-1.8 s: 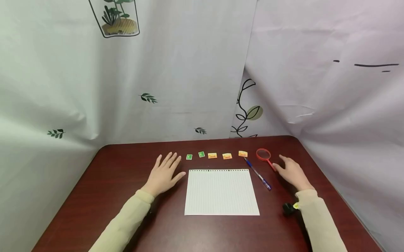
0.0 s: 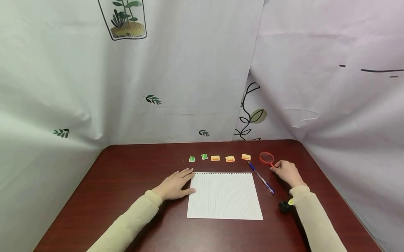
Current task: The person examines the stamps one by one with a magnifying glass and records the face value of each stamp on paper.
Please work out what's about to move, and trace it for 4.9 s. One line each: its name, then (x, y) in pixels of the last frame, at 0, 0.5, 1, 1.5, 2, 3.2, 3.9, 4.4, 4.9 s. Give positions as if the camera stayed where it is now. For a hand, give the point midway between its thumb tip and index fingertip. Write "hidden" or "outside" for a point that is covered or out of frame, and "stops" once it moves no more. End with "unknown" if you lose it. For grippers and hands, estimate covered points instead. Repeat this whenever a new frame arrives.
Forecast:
red magnifying glass: (269, 160) (269, 161) (268, 158) (253, 149) (226, 146) (195, 161) (195, 162) (196, 156) (212, 149)
left hand: (191, 184) (191, 183) (186, 172) (187, 164) stops
right hand: (274, 171) (273, 172) (272, 168) (258, 157) (229, 155) (197, 170) (197, 171) (198, 165) (215, 158)

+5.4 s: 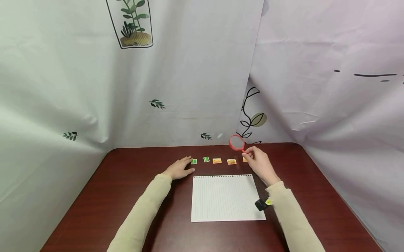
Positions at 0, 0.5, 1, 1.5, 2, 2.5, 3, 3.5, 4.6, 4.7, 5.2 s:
red magnifying glass: (239, 146) (261, 147) (275, 155) (280, 163) stops
right hand: (242, 155) (265, 156) (280, 165) (285, 173) (286, 176) (286, 176) (284, 169) (271, 162) (256, 174) (255, 174) (253, 175)

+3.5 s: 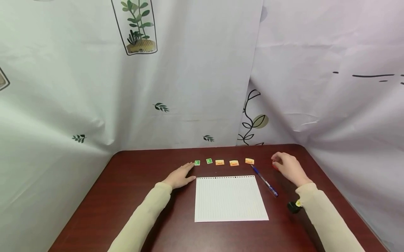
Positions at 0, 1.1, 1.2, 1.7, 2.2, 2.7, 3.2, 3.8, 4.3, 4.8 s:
blue ballpoint pen: (264, 180) (264, 181) (264, 181) (263, 181) (254, 184) (247, 179) (242, 175) (241, 173) (238, 164) (235, 158)
left hand: (191, 172) (197, 196) (198, 197) (199, 201) stops
right hand: (273, 163) (258, 175) (257, 175) (255, 176) (255, 177) (252, 176) (251, 174) (250, 174) (246, 169) (238, 168)

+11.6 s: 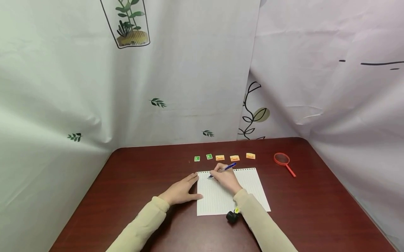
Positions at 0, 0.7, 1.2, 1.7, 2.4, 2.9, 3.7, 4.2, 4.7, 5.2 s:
blue ballpoint pen: (223, 170) (223, 170) (222, 171) (227, 167) (250, 165) (267, 168) (273, 178) (275, 181) stops
right hand: (209, 175) (210, 175) (209, 177) (211, 170) (237, 161) (257, 163) (269, 171) stops

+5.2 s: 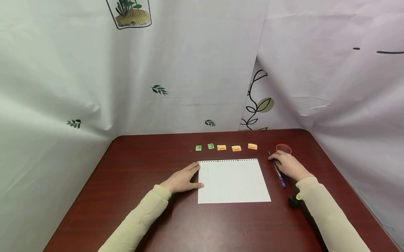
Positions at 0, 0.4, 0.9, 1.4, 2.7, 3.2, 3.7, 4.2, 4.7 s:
red magnifying glass: (285, 150) (285, 150) (285, 150) (286, 153) (279, 144) (265, 139) (248, 137) (239, 140) (226, 142)
left hand: (199, 177) (199, 177) (199, 177) (199, 177) (200, 162) (203, 158) (208, 153) (208, 155) (207, 157)
right hand: (272, 162) (273, 161) (288, 153) (290, 161) (286, 152) (272, 146) (254, 145) (244, 147) (231, 150)

